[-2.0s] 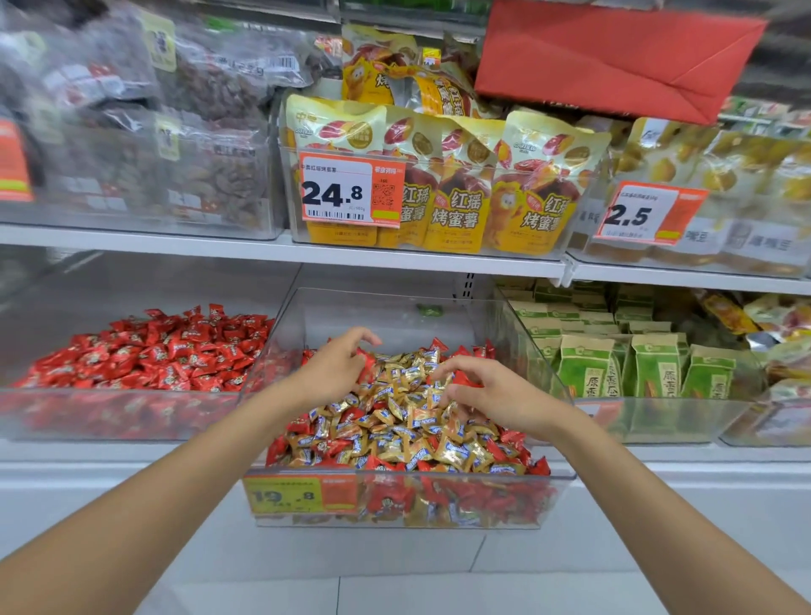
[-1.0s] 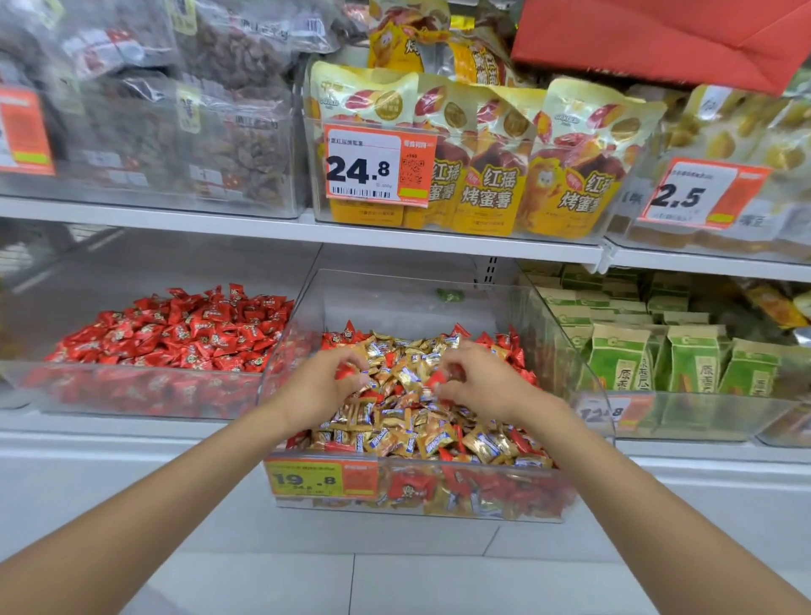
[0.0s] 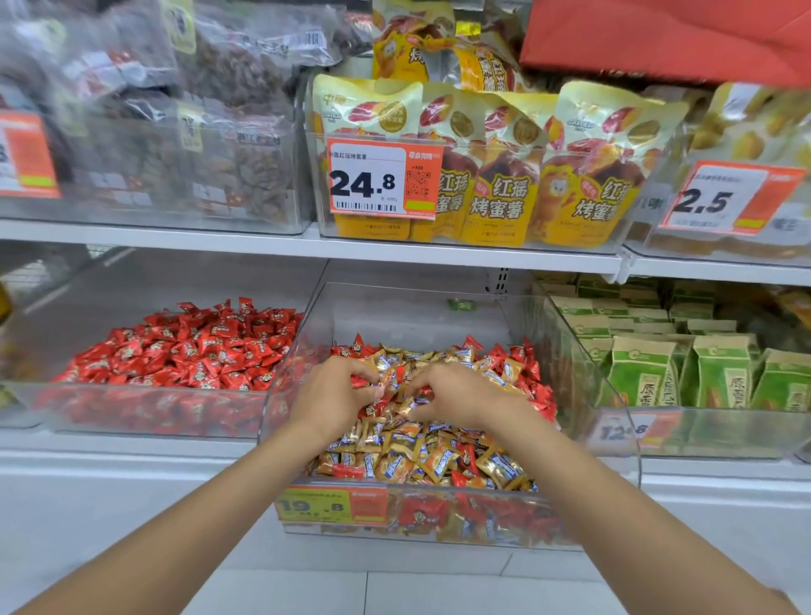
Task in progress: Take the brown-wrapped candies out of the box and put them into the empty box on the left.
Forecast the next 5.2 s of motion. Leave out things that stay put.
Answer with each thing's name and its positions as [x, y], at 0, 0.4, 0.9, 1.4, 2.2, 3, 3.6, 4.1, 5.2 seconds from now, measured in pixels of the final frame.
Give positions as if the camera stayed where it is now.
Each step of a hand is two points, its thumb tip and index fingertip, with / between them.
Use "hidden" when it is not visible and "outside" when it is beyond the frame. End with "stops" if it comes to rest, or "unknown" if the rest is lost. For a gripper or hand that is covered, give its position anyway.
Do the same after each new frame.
handful of red-wrapped candies: [365, 394] [369, 396] [373, 379] [401, 383] [442, 415] [456, 387] [541, 414] [418, 347] [393, 360]
handful of red-wrapped candies: [469, 360] [450, 361] [458, 352] [524, 353] [565, 349] [631, 345] [660, 374] [624, 351] [494, 339]
left hand: [383, 385]/[380, 379] [378, 401]/[377, 377] [399, 388]/[376, 382] [431, 397]/[407, 397] [475, 438]/[480, 430] [482, 396]/[485, 378] [562, 443]/[549, 410] [445, 349]/[435, 352] [421, 354]/[409, 353]
right hand: [403, 411]/[402, 392] [431, 376]/[428, 365] [432, 363]/[440, 371] [494, 349]/[496, 372] [526, 345]/[521, 360] [597, 338]/[584, 348] [621, 365]/[614, 382] [589, 339]/[574, 345] [465, 345]/[484, 345]

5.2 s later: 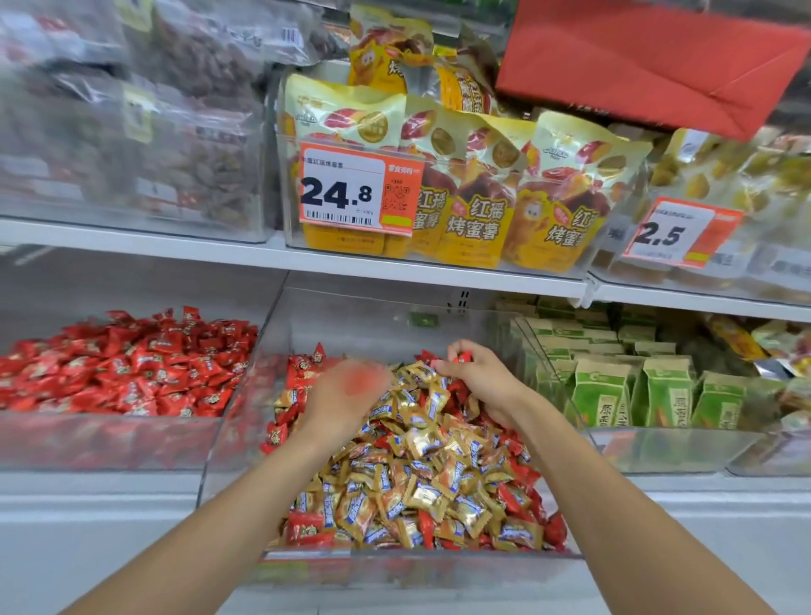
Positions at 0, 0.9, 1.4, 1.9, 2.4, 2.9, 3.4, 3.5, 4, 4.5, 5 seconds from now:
handful of red-wrapped candies: [359, 380] [368, 360] [176, 351] hidden hidden hidden hidden hidden hidden hidden hidden
handful of red-wrapped candies: [463, 359] [492, 347] [371, 339] hidden hidden hidden hidden hidden hidden hidden hidden
handful of red-wrapped candies: hidden hidden hidden hidden hidden [424, 365] [379, 366] [380, 368] [400, 379] [416, 388] [416, 375]
handful of red-wrapped candies: hidden hidden hidden hidden hidden hidden [471, 400] [486, 388] [522, 369] [510, 387] [514, 415]
left hand: [389, 374]/[375, 373] [397, 358]/[384, 364] [202, 362]/[182, 358] [78, 345]/[61, 307] [332, 366]/[340, 336] [437, 377]/[425, 378] [391, 376]/[398, 364] [397, 376]/[398, 369] [436, 368]/[445, 361] [426, 404]/[424, 397] [432, 384]/[432, 385]
right hand: [432, 365]/[453, 365] [464, 334]/[460, 356] [330, 339]/[336, 357] [109, 358]/[137, 304] [450, 391]/[446, 389] [512, 383]/[493, 381] [452, 416]/[463, 407] [450, 397]/[482, 397] [488, 355]/[510, 384] [499, 385]/[479, 387] [482, 429]/[498, 424]

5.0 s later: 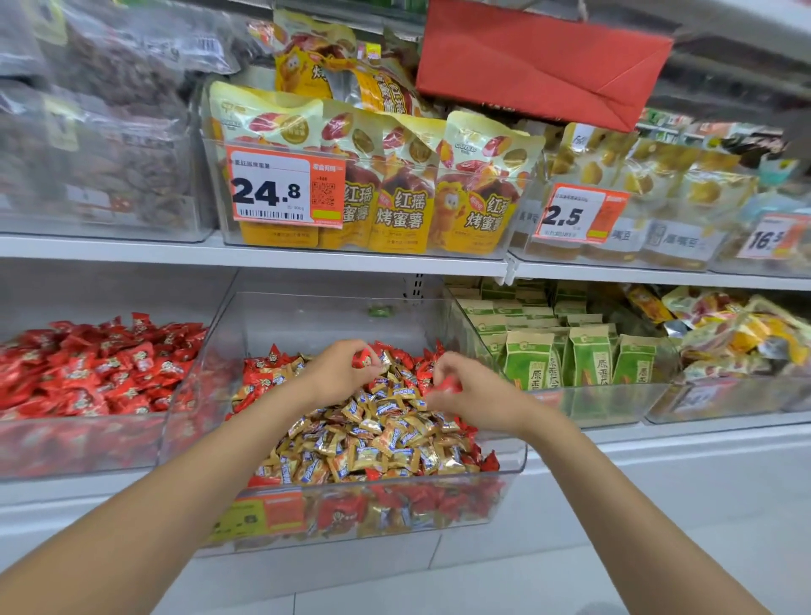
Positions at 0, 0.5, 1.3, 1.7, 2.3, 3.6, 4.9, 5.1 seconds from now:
handful of red-wrapped candies: [364, 359] [424, 384] [409, 358] [425, 365] [374, 339] [269, 324] [129, 332] [140, 335]
handful of red-wrapped candies: [447, 384] [527, 341] [530, 346] [518, 347] [498, 335] [377, 334] [268, 372] [283, 365]
left hand: [378, 366]/[379, 367] [450, 403]/[432, 378] [415, 358]/[429, 344] [452, 378]/[430, 344] [388, 342]/[375, 348] [286, 331]/[272, 336] [149, 330]/[136, 342] [164, 336]/[150, 344]
right hand: [420, 399]/[434, 394] [500, 337]/[489, 340] [505, 340]/[494, 344] [496, 341]/[485, 345] [474, 332]/[461, 335] [363, 340]/[361, 347] [243, 393]/[257, 386] [259, 371]/[252, 377]

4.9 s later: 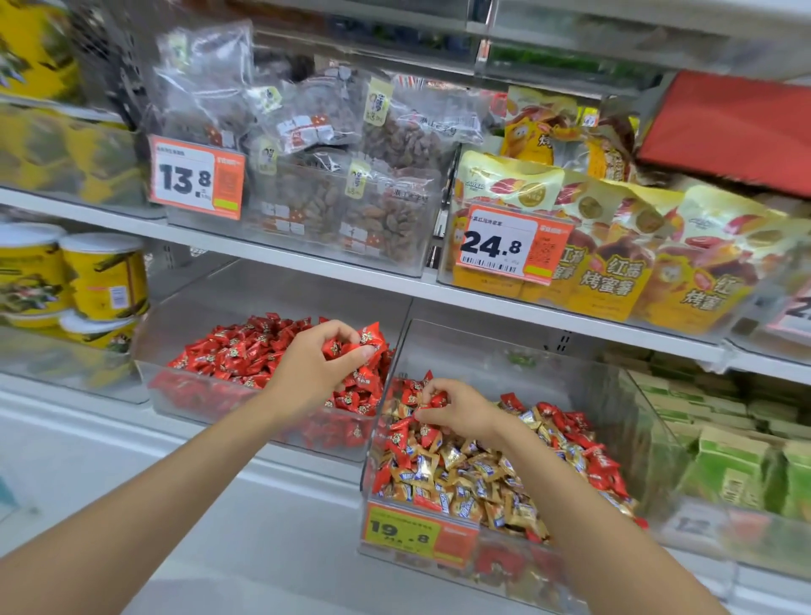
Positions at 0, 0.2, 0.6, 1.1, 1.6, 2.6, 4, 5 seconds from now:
handful of red-wrapped candies: [357, 342] [367, 347] [370, 330] [328, 351] [294, 348] hidden hidden hidden
handful of red-wrapped candies: [436, 399] [456, 397] [438, 396] [445, 398] [429, 365] hidden hidden hidden
left hand: [372, 344]/[360, 351] [384, 352]/[371, 356] [389, 338]/[373, 340] [342, 359]/[327, 364] [311, 356]/[295, 359] [444, 394]/[456, 383] [400, 352]/[411, 353] [385, 370]/[393, 362]
right hand: [412, 412]/[425, 409] [434, 398]/[427, 401] [414, 404]/[416, 385] [418, 407]/[432, 415] [406, 364]/[409, 378] [505, 409]/[502, 396] [447, 414]/[432, 415] [407, 450]/[397, 446]

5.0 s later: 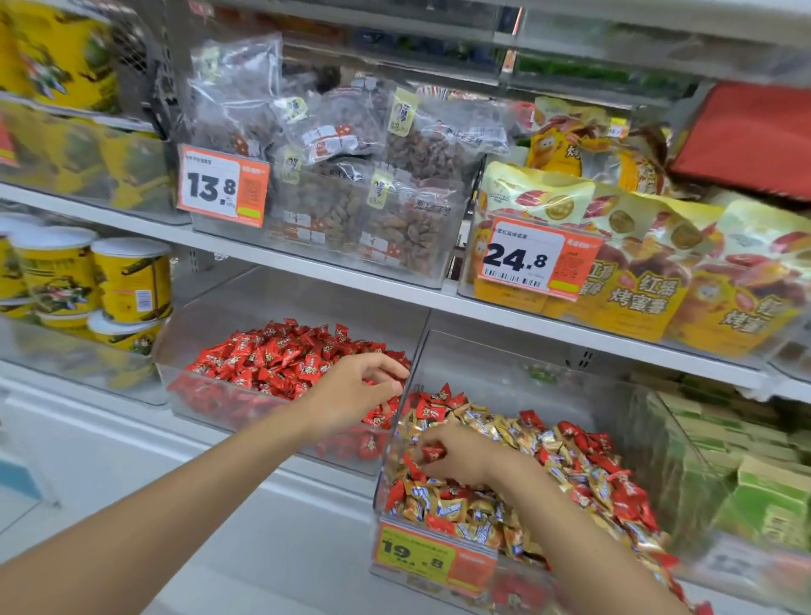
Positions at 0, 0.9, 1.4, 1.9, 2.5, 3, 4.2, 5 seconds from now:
handful of red-wrapped candies: [432, 453] [463, 417] [456, 484] [473, 460] [445, 503] [466, 458] [600, 429] [631, 444]
left hand: [402, 383]/[411, 375] [391, 389]/[402, 384] [395, 395]/[408, 389] [399, 394]/[413, 387] [399, 399]/[415, 392] [391, 400]/[406, 391] [472, 397]/[472, 379] [498, 411]/[476, 405]
right hand: [422, 466]/[412, 461] [447, 420]/[455, 431] [447, 496]/[434, 478] [448, 461]/[450, 474] [425, 523]/[416, 513] [435, 483]/[443, 471] [573, 431]/[566, 410] [604, 445]/[598, 431]

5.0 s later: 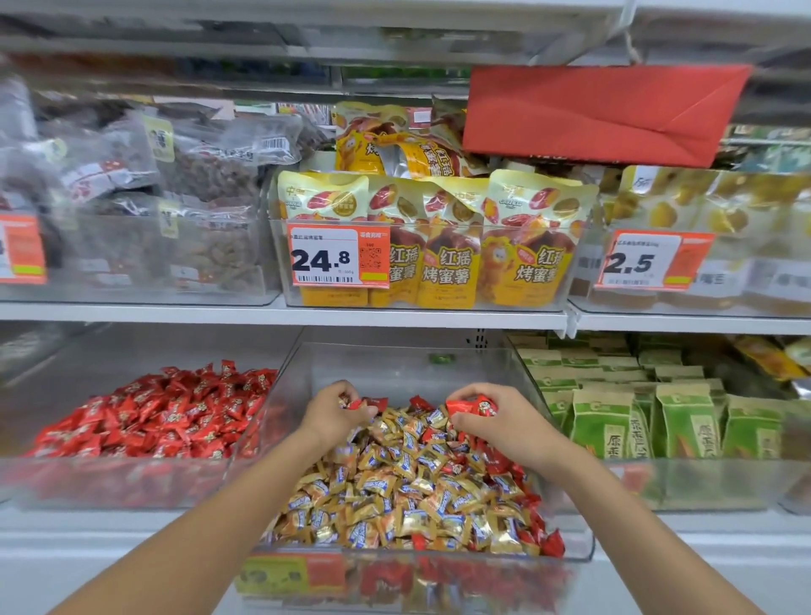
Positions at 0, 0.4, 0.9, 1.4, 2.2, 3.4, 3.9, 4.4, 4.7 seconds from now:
handful of red-wrapped candies: [471, 407] [484, 399] [483, 399] [476, 406] [463, 405] [467, 416] [422, 418] [203, 366] hidden
handful of red-wrapped candies: [360, 404] [359, 401] [371, 417] [333, 438] [340, 394] [362, 415] [307, 400] [135, 373] hidden
left hand: [376, 407]/[353, 407] [383, 414]/[381, 386] [378, 395]/[400, 397] [373, 462]/[347, 442] [344, 379]/[353, 387] [375, 420]/[366, 436] [323, 399]/[321, 420] [151, 385]/[149, 384] [135, 424]/[133, 377]
right hand: [449, 414]/[443, 403] [457, 408]/[456, 400] [459, 407]/[457, 398] [456, 414]/[453, 408] [441, 413]/[438, 408] [445, 422]/[441, 417] [395, 425]/[396, 416] [176, 376]/[183, 367] [176, 398]/[199, 356]

